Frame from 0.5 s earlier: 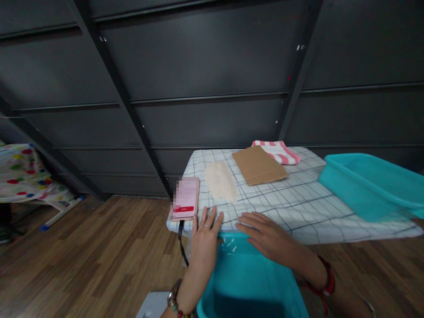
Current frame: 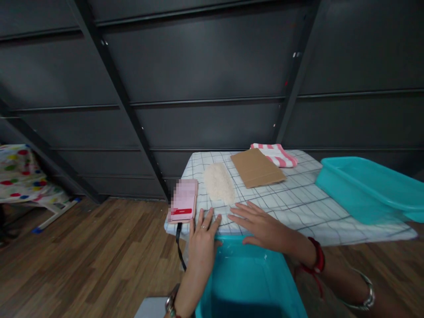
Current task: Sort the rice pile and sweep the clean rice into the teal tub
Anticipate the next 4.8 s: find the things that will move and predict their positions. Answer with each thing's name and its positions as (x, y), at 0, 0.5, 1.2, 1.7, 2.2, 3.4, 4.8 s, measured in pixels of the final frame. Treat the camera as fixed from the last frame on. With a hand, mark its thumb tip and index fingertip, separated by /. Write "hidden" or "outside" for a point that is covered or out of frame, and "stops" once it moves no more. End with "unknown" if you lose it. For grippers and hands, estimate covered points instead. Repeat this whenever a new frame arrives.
right hand: (243, 242)/(229, 217) (240, 239)/(230, 224) (238, 243)/(229, 224) (238, 245)/(229, 224) (239, 245)/(230, 224) (238, 243)/(229, 223) (260, 175)/(256, 169)

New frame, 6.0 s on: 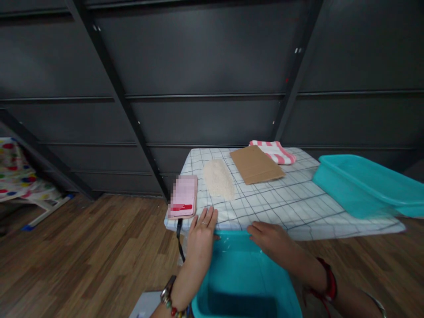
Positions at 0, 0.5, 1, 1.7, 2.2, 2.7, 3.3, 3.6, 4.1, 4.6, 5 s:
right hand: (256, 230)/(253, 240) (251, 230)/(249, 242) (247, 230)/(248, 242) (249, 213)/(250, 213) (244, 234)/(240, 225) (235, 241)/(225, 219) (237, 242)/(223, 219) (236, 243)/(224, 219) (243, 236)/(232, 219) (243, 239)/(232, 217) (242, 237)/(233, 213)

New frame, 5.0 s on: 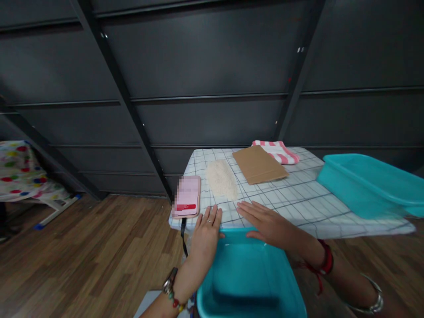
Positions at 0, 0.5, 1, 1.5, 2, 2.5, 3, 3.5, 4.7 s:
left hand: (213, 228)/(220, 211) (217, 231)/(221, 209) (213, 228)/(220, 210) (215, 228)/(221, 210) (217, 228)/(221, 209) (204, 226)/(221, 208) (205, 231)/(229, 212) (205, 231)/(223, 209) (209, 231)/(223, 210)
right hand: (245, 236)/(236, 213) (247, 237)/(235, 216) (246, 238)/(234, 216) (253, 232)/(237, 218) (250, 231)/(236, 215) (266, 226)/(256, 230) (270, 226)/(261, 232) (272, 230)/(262, 236) (251, 231)/(239, 220)

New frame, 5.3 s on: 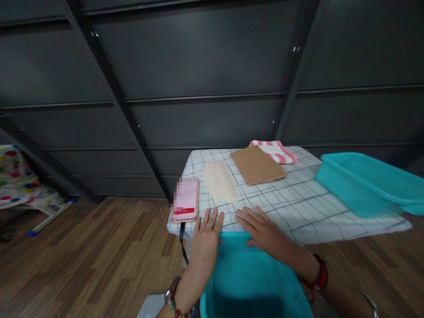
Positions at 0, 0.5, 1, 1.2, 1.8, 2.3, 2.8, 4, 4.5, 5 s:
brown cardboard sheet: (258, 165) (258, 165) (258, 165) (258, 165) (258, 165) (258, 165) (258, 162) (267, 153) (267, 160) (274, 168)
left hand: (209, 234)/(223, 213) (209, 234)/(223, 213) (216, 236)/(223, 212) (221, 235)/(223, 213) (220, 234)/(223, 213) stops
right hand: (242, 238)/(233, 218) (243, 241)/(234, 217) (245, 238)/(237, 218) (245, 241)/(237, 218) (242, 240)/(235, 215) (271, 161)/(274, 155) (264, 152)/(264, 156) (257, 153)/(253, 147) (261, 155)/(258, 156) (269, 165)/(265, 165)

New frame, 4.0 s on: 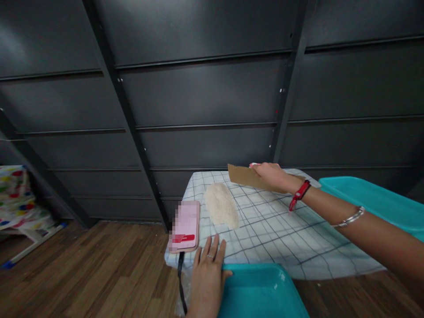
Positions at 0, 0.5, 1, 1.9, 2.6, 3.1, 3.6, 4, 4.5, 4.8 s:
brown cardboard sheet: (265, 178) (265, 185) (272, 194) (287, 206) (293, 220) (304, 244) (319, 237) (305, 236) (295, 222) (289, 205)
right hand: (256, 178)/(252, 171) (259, 180)/(257, 181) (267, 190)/(264, 190) (286, 203)/(279, 203) (292, 216)/(289, 220) (309, 237)/(302, 247) (333, 238)/(309, 241) (312, 237)/(301, 244) (296, 221)/(285, 221) (288, 202)/(280, 200)

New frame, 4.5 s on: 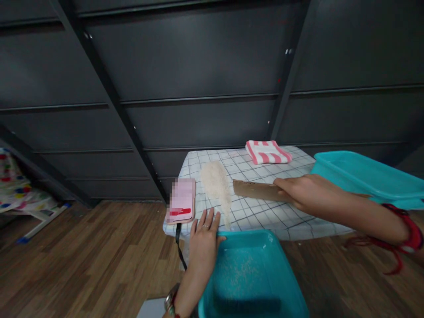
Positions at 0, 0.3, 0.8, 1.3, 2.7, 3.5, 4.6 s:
brown cardboard sheet: (288, 192) (284, 176) (276, 170) (271, 168) (274, 176) (279, 194) (270, 189)
right hand: (289, 192)/(278, 192) (282, 174)/(275, 173) (272, 167)/(267, 164) (269, 162)/(266, 162) (274, 174)/(267, 173) (283, 193)/(272, 195) (277, 189)/(263, 192)

